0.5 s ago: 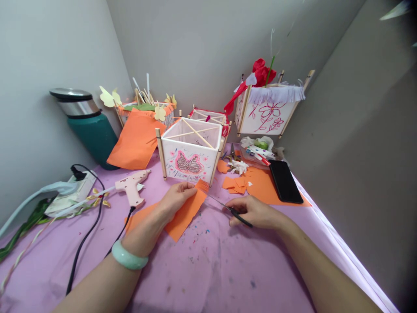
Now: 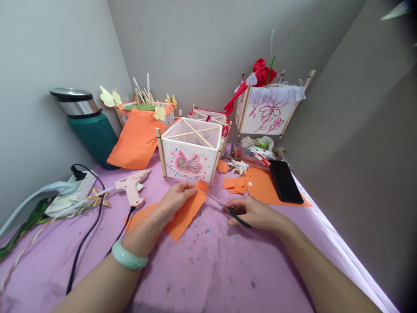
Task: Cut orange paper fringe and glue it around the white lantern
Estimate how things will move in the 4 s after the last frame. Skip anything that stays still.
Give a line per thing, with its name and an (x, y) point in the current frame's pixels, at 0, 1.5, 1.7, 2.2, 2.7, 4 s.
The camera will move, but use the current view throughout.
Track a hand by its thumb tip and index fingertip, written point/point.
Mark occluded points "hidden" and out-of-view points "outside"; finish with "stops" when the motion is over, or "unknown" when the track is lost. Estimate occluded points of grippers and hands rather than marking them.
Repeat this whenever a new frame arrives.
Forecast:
right hand: (227, 225)/(227, 217) (223, 223)/(226, 217) (222, 222)/(223, 215) (220, 222)/(221, 215) (220, 223)/(220, 213) (227, 225)/(226, 215)

